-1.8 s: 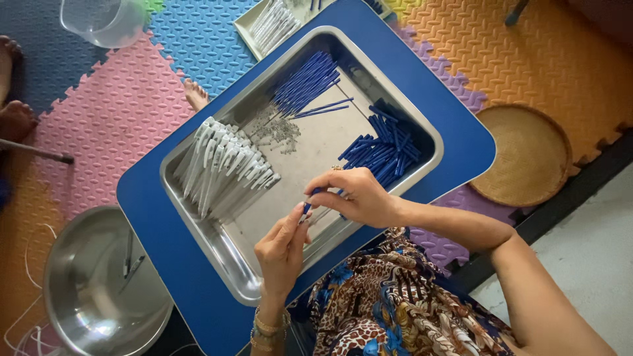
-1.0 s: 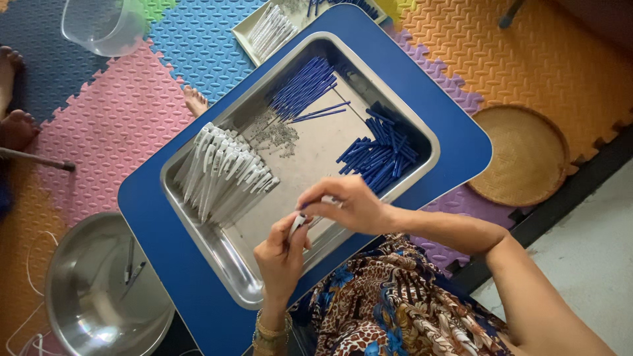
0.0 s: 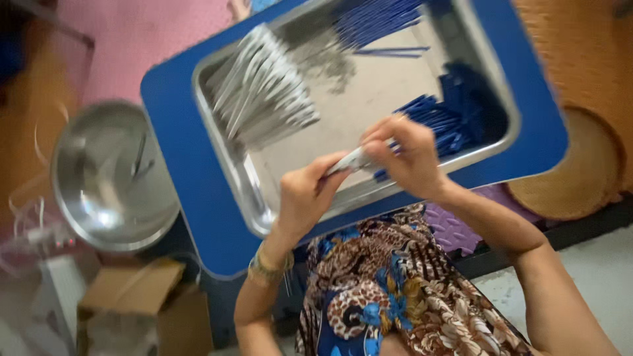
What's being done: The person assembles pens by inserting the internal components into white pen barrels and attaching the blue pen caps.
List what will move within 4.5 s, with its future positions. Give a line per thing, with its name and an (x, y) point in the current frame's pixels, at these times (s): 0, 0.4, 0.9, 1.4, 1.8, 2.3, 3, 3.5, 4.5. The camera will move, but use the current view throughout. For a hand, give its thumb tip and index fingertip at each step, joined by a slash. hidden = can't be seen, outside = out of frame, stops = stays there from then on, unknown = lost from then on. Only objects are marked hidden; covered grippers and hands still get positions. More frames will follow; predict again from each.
blue pen plunger cap: (387, 145) (373, 132) (372, 133) (370, 134) (370, 129) (368, 137) (376, 135) (382, 133) (372, 134)
left hand: (347, 172)/(346, 158) (345, 175)/(346, 152) (343, 174)/(348, 150) (345, 175)/(350, 149) (343, 173)/(350, 148) (344, 175)/(348, 150) (347, 173)/(351, 146) (344, 181)/(352, 154) (335, 181)/(344, 158)
right hand: (365, 145)/(370, 145) (376, 123)/(370, 125) (371, 132)/(360, 127) (371, 123)/(369, 123) (373, 133)/(371, 123) (370, 130)/(366, 131) (367, 140)/(364, 135) (400, 112)/(393, 113) (389, 111)/(391, 112)

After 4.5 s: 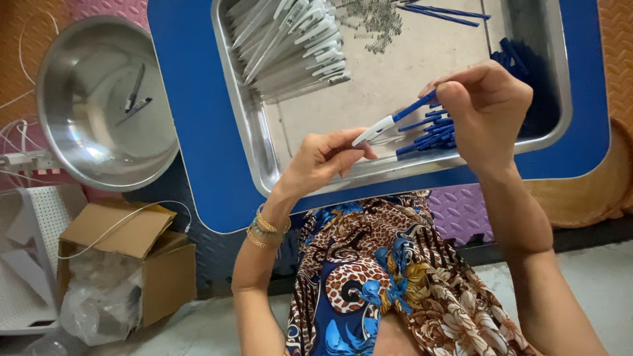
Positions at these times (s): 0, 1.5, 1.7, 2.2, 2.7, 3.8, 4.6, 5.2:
white pen barrel with clip: (364, 137) (370, 140) (371, 137) (270, 130) (115, 143) (130, 107) stops
blue pen plunger cap: (414, 106) (411, 116) (330, 117) (195, 120) (112, 122) hidden hidden hidden
thin blue ink refill: (448, 11) (448, 11) (448, 11) (448, 11) (446, 11) (453, 41) (438, 64) (416, 79)
left hand: (359, 154)/(373, 130) (363, 155)/(374, 130) (368, 153)/(377, 128) (280, 141)/(285, 128) (128, 147)/(111, 134) (383, 35)/(386, 35) (387, 46)/(395, 35) (383, 73)/(381, 63)
right hand: (443, 80)/(441, 82) (411, 109)/(424, 102) (395, 121)/(394, 112) (499, 75)/(487, 64) (461, 40)/(461, 28) (477, 64)/(477, 58) (457, 93)/(458, 85) (440, 105)/(438, 95)

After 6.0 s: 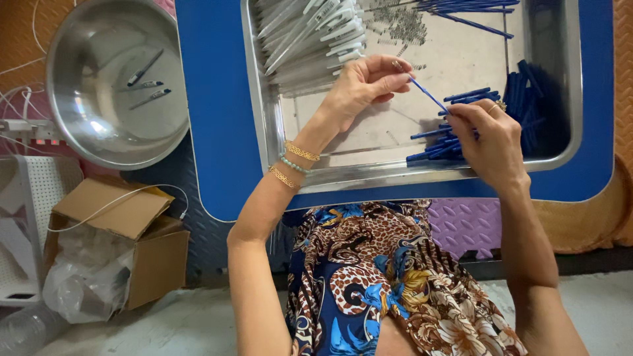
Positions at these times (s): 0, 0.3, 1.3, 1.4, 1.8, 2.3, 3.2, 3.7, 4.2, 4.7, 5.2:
thin blue ink refill: (428, 95) (422, 96) (416, 112) (414, 112) (397, 119) hidden hidden hidden hidden hidden hidden
small metal spring: (405, 72) (409, 79) (391, 105) (387, 105) hidden hidden hidden hidden hidden hidden hidden
white pen barrel with clip: hidden hidden (353, 102) (355, 105) (372, 118) (362, 116) (367, 128) (370, 134) (373, 138) (374, 139) (377, 143)
blue pen plunger cap: hidden hidden hidden hidden hidden hidden (425, 114) (411, 129) (413, 131) stops
left hand: (408, 77)/(410, 70) (412, 98)/(415, 75) (346, 105)/(358, 95) (345, 106)/(358, 98) (362, 123)/(377, 109) (362, 130)/(369, 104) (367, 136)/(379, 117) (372, 142)/(384, 123) (372, 145)/(387, 128) (371, 148)/(385, 129) (376, 151)/(387, 132)
right hand: (452, 118)/(450, 107) (444, 120)/(441, 116) (452, 125)/(444, 117) (454, 124)/(443, 116) (418, 122)/(416, 109) (439, 135)/(430, 121) (431, 121)/(423, 109) (423, 133)/(408, 123) (411, 132)/(411, 122) (424, 133)/(429, 119) (402, 135)/(413, 129)

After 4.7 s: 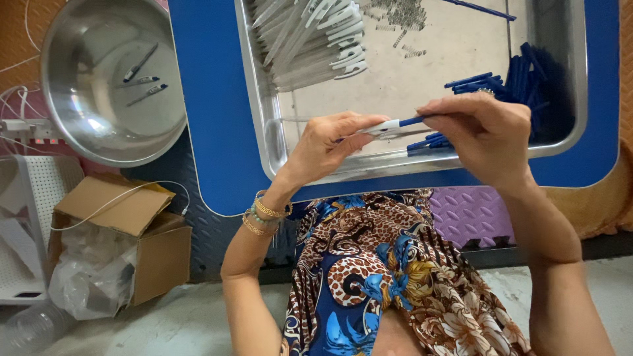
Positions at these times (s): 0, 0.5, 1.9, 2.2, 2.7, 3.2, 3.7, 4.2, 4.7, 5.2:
white pen barrel with clip: (372, 130) (376, 133) hidden (112, 48) (131, 74) stops
thin blue ink refill: (478, 8) (478, 8) (478, 8) (481, 5) (480, 22) (443, 80) (458, 37) (425, 78) (422, 84) (413, 83)
small metal spring: hidden hidden hidden hidden hidden (413, 58) (425, 76) (397, 58) (395, 66) (390, 67)
left hand: (370, 139)/(384, 118) (375, 142)/(386, 122) (123, 110)/(73, 97) (296, 79)/(306, 65) (403, 59)/(406, 49) (419, 60)/(414, 52) (429, 92)/(430, 72) (389, 58)/(394, 49) (387, 60)/(392, 52) (387, 66)/(390, 59)
right hand: (424, 122)/(429, 107) (402, 125)/(413, 118) (481, 67)/(488, 57) (492, 23)/(490, 10) (501, 45)/(490, 31) (452, 108)/(451, 96) (441, 77)/(445, 75) (432, 106)/(430, 94) (430, 109)/(427, 98) (426, 107)/(418, 102)

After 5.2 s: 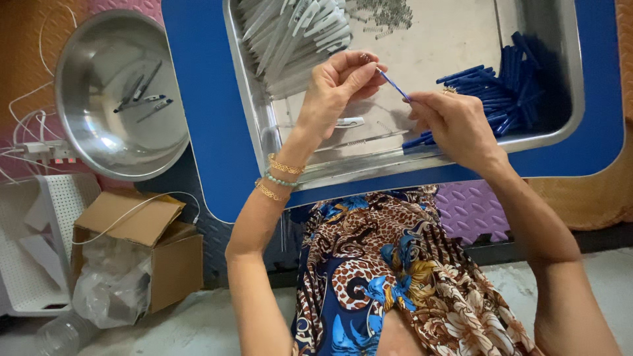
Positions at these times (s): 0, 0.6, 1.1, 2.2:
thin blue ink refill: (394, 85) (397, 111) (394, 117) hidden
small metal spring: (377, 68) (381, 111) (378, 119) hidden
left hand: (371, 68)/(375, 61) (336, 134)/(337, 117) (340, 134)/(340, 120) (355, 131)/(360, 100)
right hand: (417, 105)/(408, 101) (422, 109)/(415, 110) (423, 115)/(417, 119) (470, 85)/(463, 79)

